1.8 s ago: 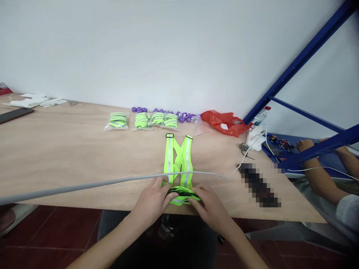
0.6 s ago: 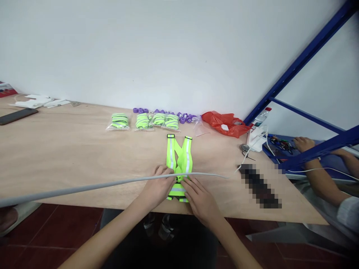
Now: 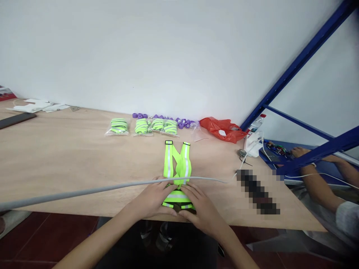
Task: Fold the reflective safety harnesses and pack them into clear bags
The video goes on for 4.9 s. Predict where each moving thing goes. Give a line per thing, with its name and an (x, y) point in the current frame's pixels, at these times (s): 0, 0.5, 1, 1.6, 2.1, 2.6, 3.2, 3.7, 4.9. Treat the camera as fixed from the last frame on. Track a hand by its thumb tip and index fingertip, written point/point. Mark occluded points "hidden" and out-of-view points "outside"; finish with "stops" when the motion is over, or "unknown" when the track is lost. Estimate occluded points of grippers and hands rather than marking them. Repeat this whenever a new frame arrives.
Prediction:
left hand: (179, 216)/(180, 187) (178, 211)/(182, 189) (179, 219)/(184, 191) (178, 224)/(184, 197) (175, 221)/(183, 197) (177, 221)/(181, 199) (179, 209)/(180, 201) (173, 197)/(180, 198) (170, 228)/(175, 205)
right hand: (181, 210)/(178, 188) (183, 210)/(180, 191) (185, 215)/(180, 194) (183, 219)/(179, 196) (182, 219)/(178, 195) (179, 225)/(175, 195) (174, 223)/(175, 190) (187, 205)/(176, 192) (180, 210)/(176, 204)

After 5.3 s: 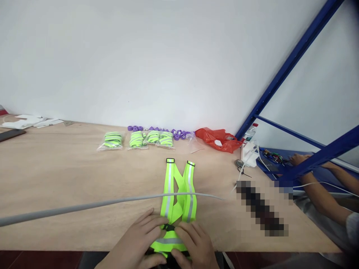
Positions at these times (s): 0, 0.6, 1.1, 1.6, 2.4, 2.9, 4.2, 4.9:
neon yellow reflective safety harness: (176, 211) (177, 213) (178, 209) (180, 199) (180, 198) (181, 197) (176, 194) (173, 200)
left hand: (167, 265)/(170, 238) (163, 265)/(167, 239) (172, 248)/(168, 235) (170, 202)/(170, 205) (175, 201)/(179, 198) (179, 223)/(182, 194) (181, 217)/(186, 197) (154, 227)/(156, 208)
right hand: (173, 250)/(173, 231) (189, 253)/(180, 244) (193, 239)/(186, 228) (190, 211)/(185, 203) (192, 208)/(187, 206) (191, 207)/(185, 204) (177, 227)/(172, 195) (179, 229)/(174, 198)

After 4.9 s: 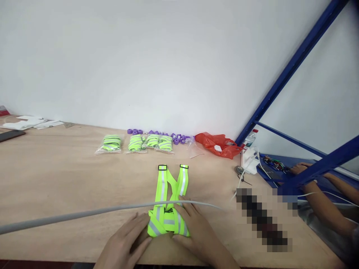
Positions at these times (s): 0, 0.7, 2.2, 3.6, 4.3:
left hand: (149, 237)/(152, 216) (155, 233)/(159, 212) (150, 228)/(165, 208) (156, 225)/(164, 211) (159, 230)/(162, 221)
right hand: (176, 239)/(171, 205) (176, 240)/(170, 206) (177, 237)/(171, 208) (180, 232)/(177, 210) (181, 232)/(177, 213)

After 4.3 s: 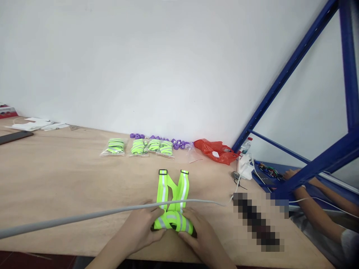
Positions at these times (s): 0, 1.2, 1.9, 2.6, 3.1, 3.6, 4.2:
right hand: (181, 232)/(178, 214) (181, 220)/(176, 220) (181, 214)/(179, 220) (182, 214)/(181, 203) (181, 212)/(179, 204) (178, 215)/(179, 191) (177, 213)/(179, 193)

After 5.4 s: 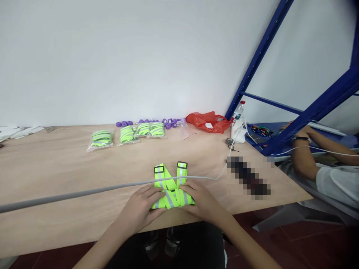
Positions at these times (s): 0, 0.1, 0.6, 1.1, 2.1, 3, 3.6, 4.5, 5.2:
neon yellow reflective safety harness: (171, 191) (171, 189) (174, 183) (171, 179) (169, 183) (169, 188) (192, 190) (193, 185) (184, 174)
clear plastic zip bag: (187, 130) (187, 130) (187, 130) (187, 130) (187, 130) (187, 130) (187, 130) (187, 130) (188, 148)
left hand: (165, 208)/(167, 195) (166, 206)/(167, 194) (166, 182)/(168, 184) (164, 169)/(162, 167) (165, 171)/(163, 174) (165, 197)/(169, 188) (191, 196)/(193, 192) (189, 139)/(187, 135) (180, 156)/(179, 158)
right hand: (179, 207)/(177, 190) (179, 204)/(176, 187) (179, 186)/(177, 182) (177, 173)/(176, 163) (171, 194)/(172, 172) (168, 199)/(164, 179) (193, 198)/(190, 184) (197, 194)/(190, 175) (189, 181)/(183, 156)

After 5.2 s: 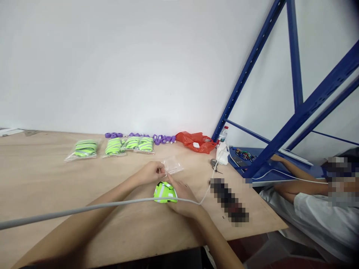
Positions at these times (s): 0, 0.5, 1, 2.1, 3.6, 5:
neon yellow reflective safety harness: (165, 193) (163, 191) (164, 193) (164, 194) (157, 209) (157, 208)
clear plastic zip bag: (173, 165) (167, 167) (159, 172) (159, 170) (148, 181) (151, 181)
left hand: (164, 173)/(162, 176) (160, 171)/(158, 171) (149, 161)/(141, 162) (143, 164)/(141, 165) (143, 164)/(139, 172) (150, 164)/(145, 167)
right hand: (170, 201)/(167, 173) (165, 199)/(165, 180) (167, 201)/(164, 185) (167, 201)/(164, 186) (163, 219)/(154, 202) (163, 217)/(154, 200)

